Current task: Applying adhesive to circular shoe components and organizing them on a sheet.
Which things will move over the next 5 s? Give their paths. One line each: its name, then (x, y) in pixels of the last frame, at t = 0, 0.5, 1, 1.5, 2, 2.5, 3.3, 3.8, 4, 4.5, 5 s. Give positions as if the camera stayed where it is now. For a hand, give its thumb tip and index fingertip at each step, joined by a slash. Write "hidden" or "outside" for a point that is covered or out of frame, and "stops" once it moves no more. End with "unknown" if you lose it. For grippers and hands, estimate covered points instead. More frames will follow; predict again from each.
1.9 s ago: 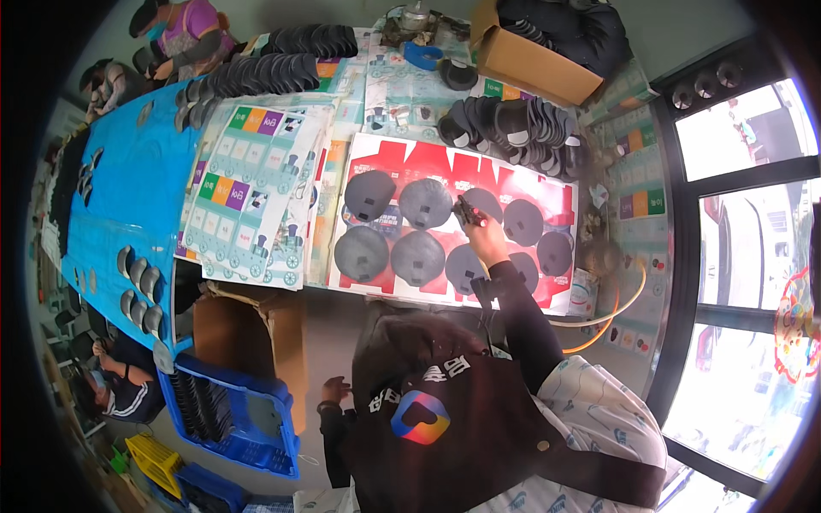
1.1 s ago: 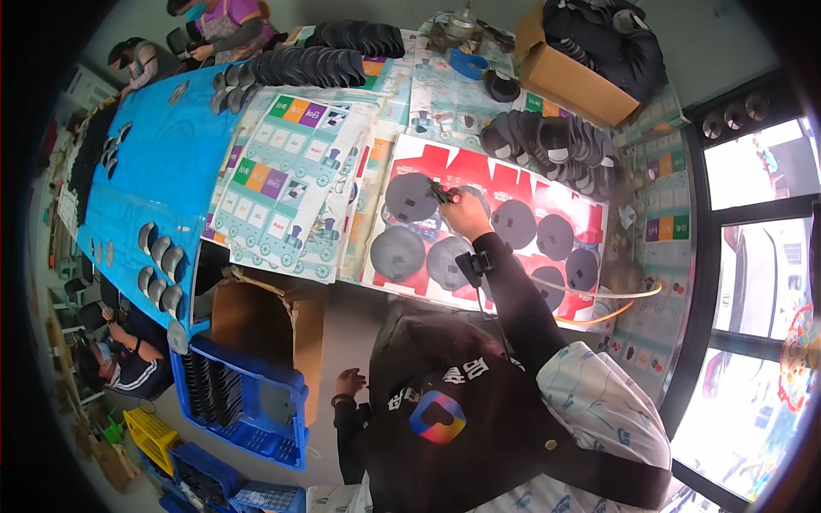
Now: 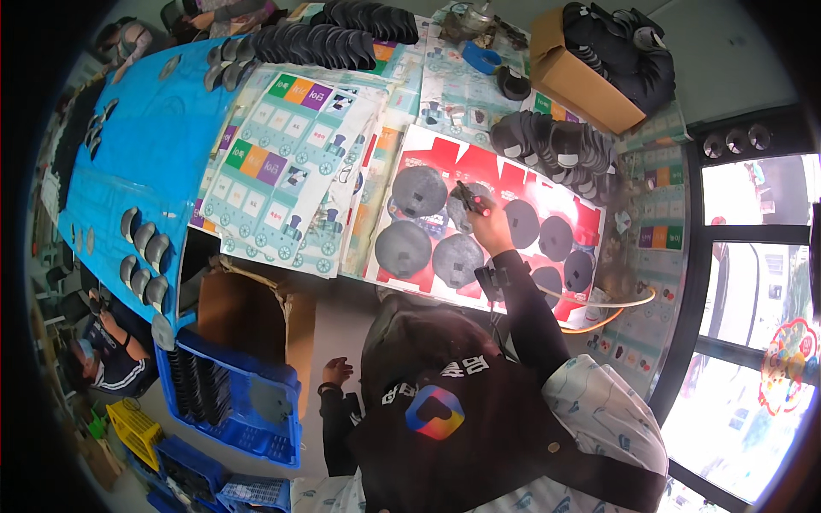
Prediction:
black adhesive spray gun: (468, 200) (539, 221) (551, 234) (552, 248) (547, 253) (557, 269) (550, 288) (555, 296) (536, 307) (572, 299) (581, 301)
left hand: (343, 358)/(346, 357) (343, 354)/(346, 352) (369, 363)/(370, 361) (378, 386)/(378, 382) (378, 375)/(379, 371) (405, 407)/(406, 403) (394, 406)/(396, 403) (387, 403)/(389, 399) (391, 400)/(393, 397) (408, 400)/(409, 398) (403, 397)/(403, 390)
right hand: (473, 212)/(475, 200) (538, 237)/(541, 226) (559, 240)/(555, 234) (559, 254)/(552, 247) (554, 264)/(547, 255) (562, 280)/(556, 277) (553, 298)/(549, 291) (556, 306)/(556, 294) (539, 319)/(535, 309) (572, 308)/(570, 298) (584, 308)/(581, 300)

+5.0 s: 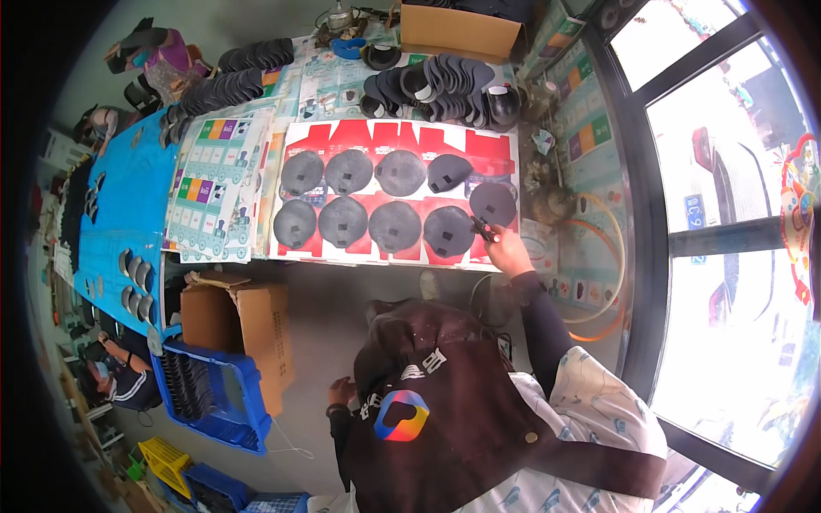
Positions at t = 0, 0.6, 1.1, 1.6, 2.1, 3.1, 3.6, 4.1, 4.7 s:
black adhesive spray gun: (485, 231) (483, 248) (471, 252) (481, 234) (475, 178) (474, 189) (485, 197) (518, 211) (522, 212)
right hand: (489, 237)/(489, 231) (482, 259)/(481, 255) (478, 262)/(477, 263) (480, 247)/(480, 248) (477, 190)/(481, 197) (475, 204)/(472, 208) (488, 212)/(484, 213) (513, 220)/(514, 215) (523, 220)/(523, 217)

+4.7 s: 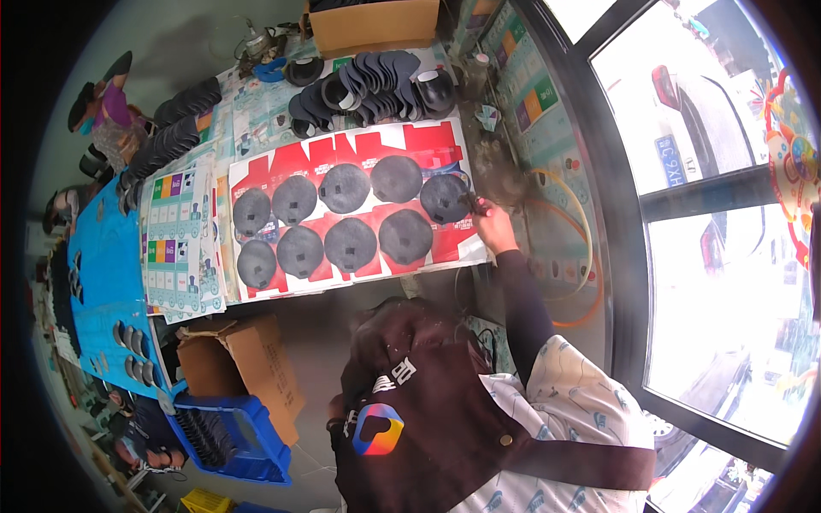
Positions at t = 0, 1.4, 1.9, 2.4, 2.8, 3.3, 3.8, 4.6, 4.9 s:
black adhesive spray gun: (473, 205) (467, 222) (477, 225) (477, 225) (504, 235) (490, 235) stops
left hand: (353, 396)/(350, 393) (352, 390)/(352, 388) (351, 383)/(349, 381) (345, 368)/(346, 369) (345, 377)/(348, 378) (312, 383)/(308, 378) (250, 440)/(242, 427) (239, 441)/(238, 426) (234, 353)/(237, 346)
right hand: (478, 211)/(478, 206) (472, 232)/(473, 227) (484, 236)/(480, 230) (485, 240)/(481, 233) (503, 248)/(508, 230) (378, 264)/(368, 251) outside (147, 488)/(147, 501) (261, 350)/(267, 347)

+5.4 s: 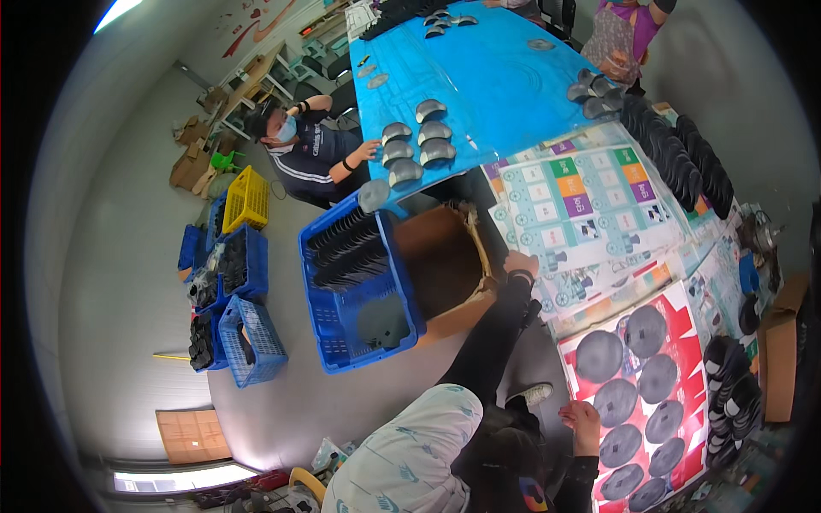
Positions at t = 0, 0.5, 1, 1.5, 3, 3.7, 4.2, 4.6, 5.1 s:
left hand: (533, 256)/(516, 257) (547, 291)/(545, 291) (543, 321)/(536, 329) (566, 330)/(569, 323) (552, 381)/(563, 367) (499, 302)/(524, 314) (575, 327)/(573, 323) (580, 320)/(582, 316) (588, 325)/(585, 324)
right hand: (577, 405)/(571, 406) (572, 365)/(569, 360) (610, 438)/(611, 431) (604, 431)/(622, 409) (571, 426)/(554, 350) (652, 369)/(629, 352) (622, 418)/(620, 416) (630, 404)/(629, 405) (631, 400)/(629, 399)

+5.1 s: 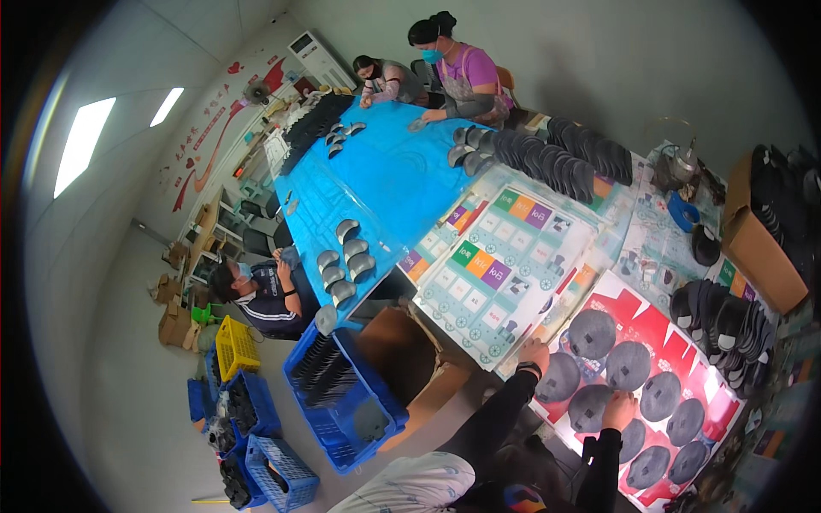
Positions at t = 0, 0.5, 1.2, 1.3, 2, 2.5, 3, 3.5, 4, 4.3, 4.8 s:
gray circular shoe component: (557, 377) (557, 377) (554, 368) (541, 351) (475, 350) (475, 353) (453, 356) (452, 367) (447, 380) (460, 387) (471, 384)
left hand: (544, 352)/(543, 351) (551, 359)/(546, 349) (541, 357)/(538, 354) (524, 354)/(521, 350) (465, 352)/(468, 344) (465, 354)/(467, 346) (450, 355)/(451, 349) (447, 367)/(451, 358) (427, 383)/(432, 374) (442, 388)/(448, 380) (451, 384)/(457, 376)
right hand: (620, 394)/(618, 394) (620, 389)/(620, 390) (623, 393)/(624, 393) (623, 389)/(624, 391) (611, 372)/(613, 373) (604, 371)/(607, 374) (556, 308)/(546, 298) (433, 369)/(429, 370) (527, 411)/(534, 418) (589, 341)/(585, 359) (589, 405)/(597, 404)

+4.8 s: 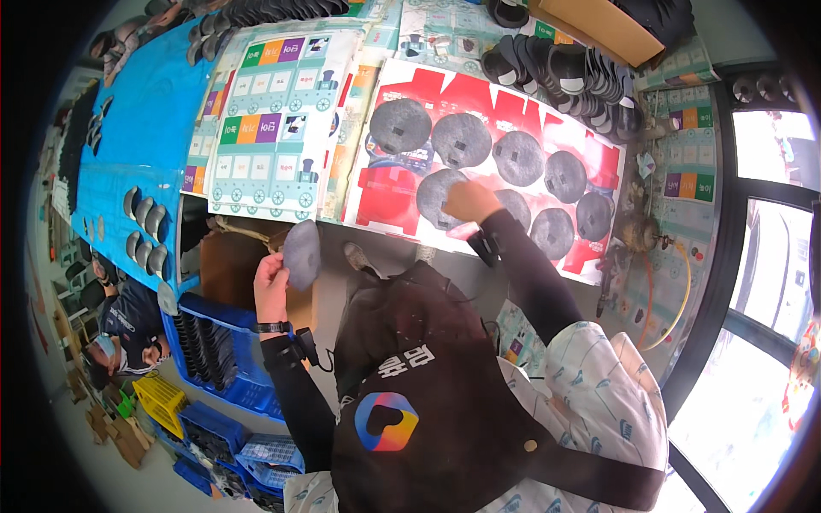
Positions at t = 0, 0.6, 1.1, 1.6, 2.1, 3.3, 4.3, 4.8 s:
gray circular shoe component: (301, 254) (302, 253) (297, 249) (299, 245) (300, 242) (298, 245) (225, 175) (222, 172)
gray circular shoe component: (441, 200) (441, 200) (441, 200) (441, 200) (441, 200) (451, 199) (283, 169) (298, 172)
left hand: (285, 269)/(284, 256) (280, 269)/(281, 256) (278, 266)/(278, 253) (280, 260)/(279, 249) (281, 259)/(282, 248) (285, 261)/(284, 248) (222, 195)/(216, 191) (219, 190)/(217, 188)
right hand: (440, 203)/(449, 199) (460, 232)/(455, 232) (456, 231)/(453, 234) (453, 229)/(450, 230) (456, 233)/(454, 236) (456, 223)/(455, 232) (314, 172)/(314, 171) (325, 173)/(325, 165)

